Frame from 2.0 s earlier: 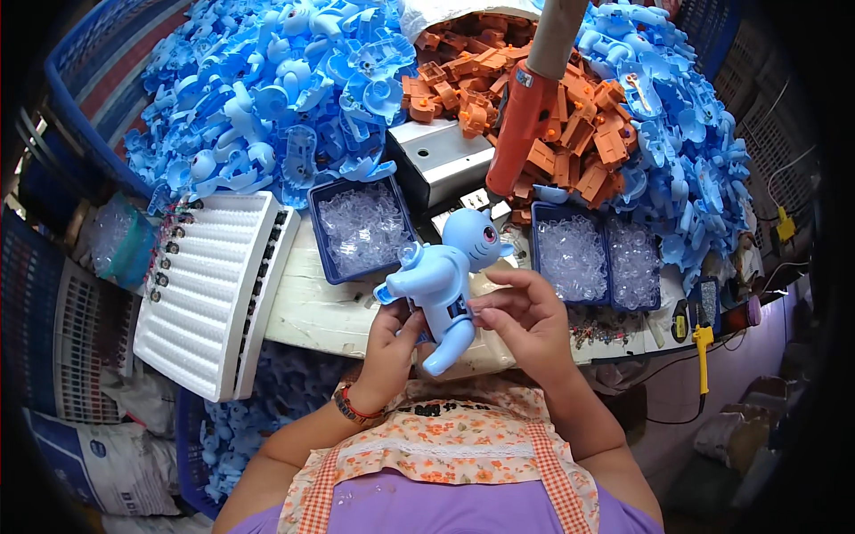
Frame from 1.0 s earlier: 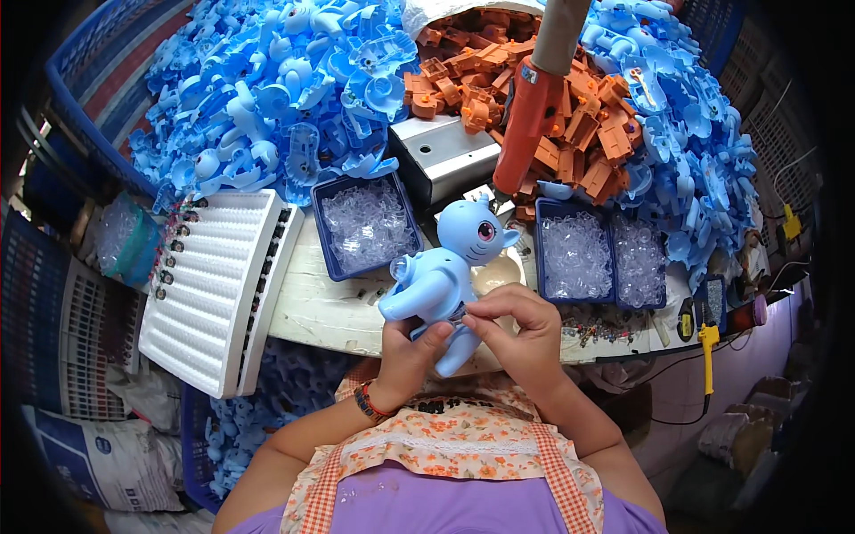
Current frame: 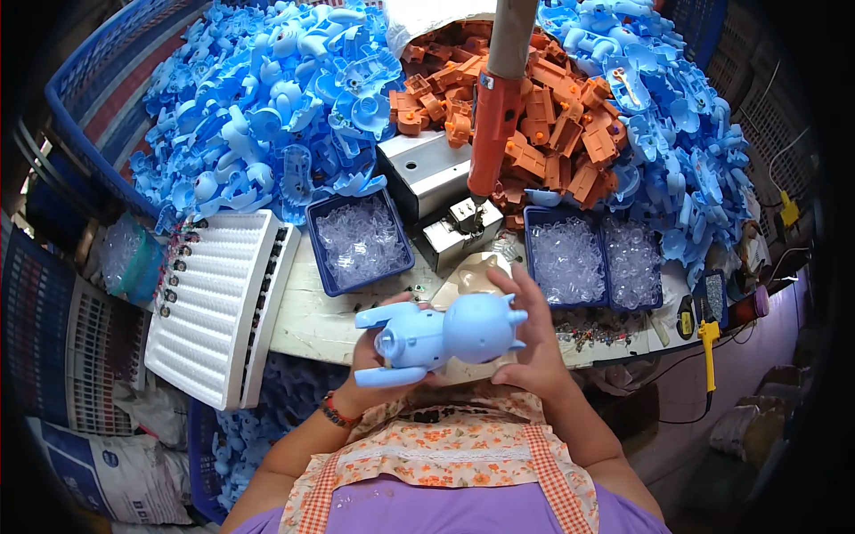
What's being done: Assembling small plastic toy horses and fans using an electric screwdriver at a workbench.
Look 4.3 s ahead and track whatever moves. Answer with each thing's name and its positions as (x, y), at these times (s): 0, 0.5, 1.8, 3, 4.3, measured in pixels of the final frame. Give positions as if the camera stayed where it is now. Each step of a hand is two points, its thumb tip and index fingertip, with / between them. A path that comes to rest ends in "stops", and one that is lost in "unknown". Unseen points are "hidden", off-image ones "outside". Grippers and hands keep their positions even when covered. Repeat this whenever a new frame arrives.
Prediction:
assembled blue toy horse: (438, 336) (438, 366) hidden hidden hidden
blue toy horse half shell: hidden hidden hidden (407, 290) (470, 317)
left hand: (435, 378)/(412, 300) (428, 374)/(419, 325) (273, 272)/(271, 255) (381, 320)/(391, 302) (425, 367)/(436, 324)
right hand: (483, 388)/(502, 273) (481, 422)/(480, 347) (481, 364)/(473, 349) (470, 313)/(461, 288) (559, 366)/(561, 343)

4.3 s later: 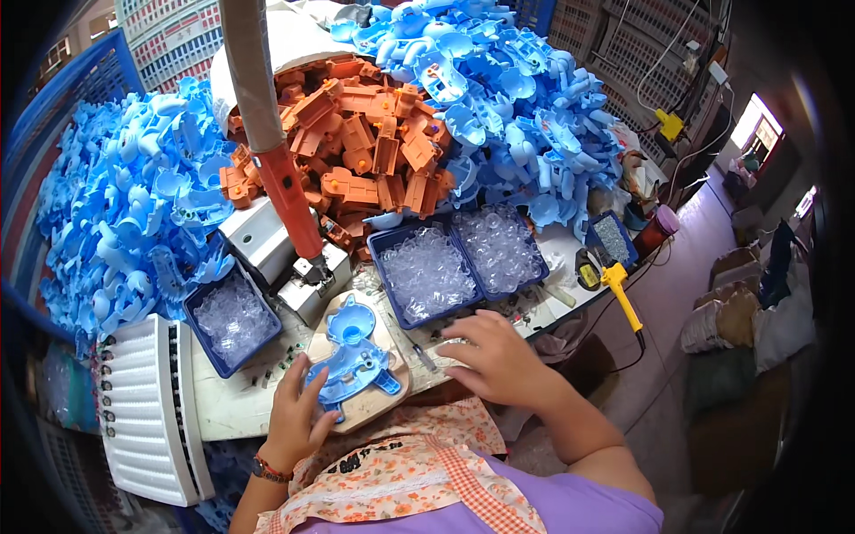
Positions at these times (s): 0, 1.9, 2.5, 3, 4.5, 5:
pink camera-shaped fan: hidden (646, 151) (396, 413) (337, 432) outside (325, 407)
left hand: (336, 415)/(327, 374) (279, 419)/(269, 399) (361, 421)/(378, 377) (270, 435)/(309, 408) outside/(289, 490) (260, 408)/(305, 383)
right hand: (454, 375)/(444, 354) (654, 138)/(651, 129) (422, 394)/(393, 350) (376, 451)/(332, 374) outside/(294, 492) (357, 425)/(327, 349)

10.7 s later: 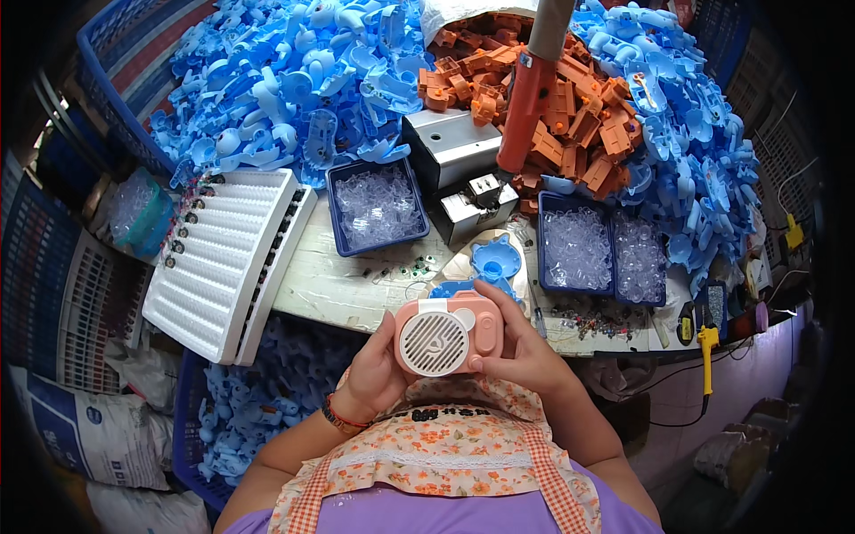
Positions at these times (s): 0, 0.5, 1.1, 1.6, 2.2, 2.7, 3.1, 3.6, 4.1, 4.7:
pink camera-shaped fan: (448, 335) (447, 336) (459, 331) (556, 311) (551, 287) (750, 286) (767, 261) hidden hidden hidden
left hand: (384, 310)/(432, 305) (383, 310)/(431, 307) (398, 298)/(445, 293) (396, 291)/(453, 299) (321, 294)/(349, 290) (347, 308)/(349, 285) (336, 306)/(329, 278) (327, 309)/(318, 282) stops
right hand: (472, 365)/(477, 284) (471, 366)/(475, 285) (501, 329)/(486, 295) (589, 327)/(579, 333) (590, 305)/(576, 308) (762, 303)/(777, 273) (774, 258)/(781, 245) (749, 255)/(755, 246) (744, 269)/(749, 252) (744, 268)/(745, 259)

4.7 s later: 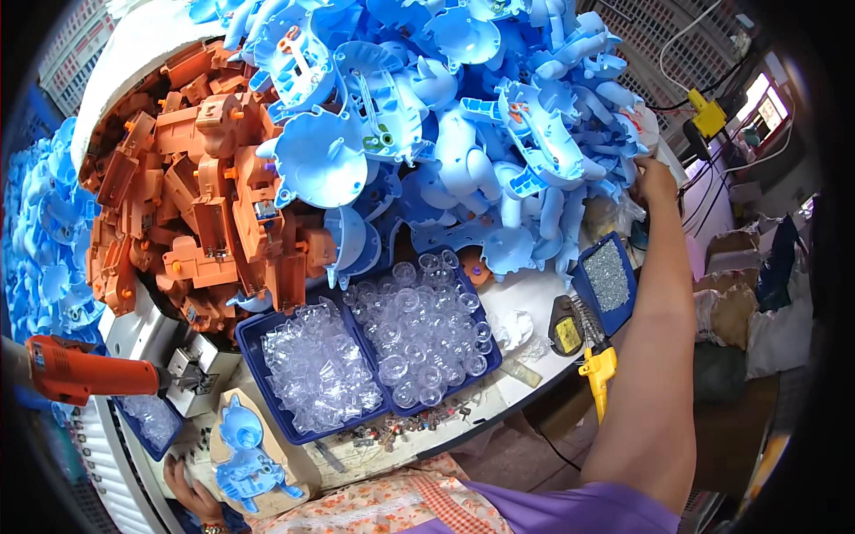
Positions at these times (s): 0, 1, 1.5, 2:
right hand: (639, 175)/(636, 161) (640, 177)/(639, 187) (639, 175)/(639, 172) (645, 181)/(640, 176)

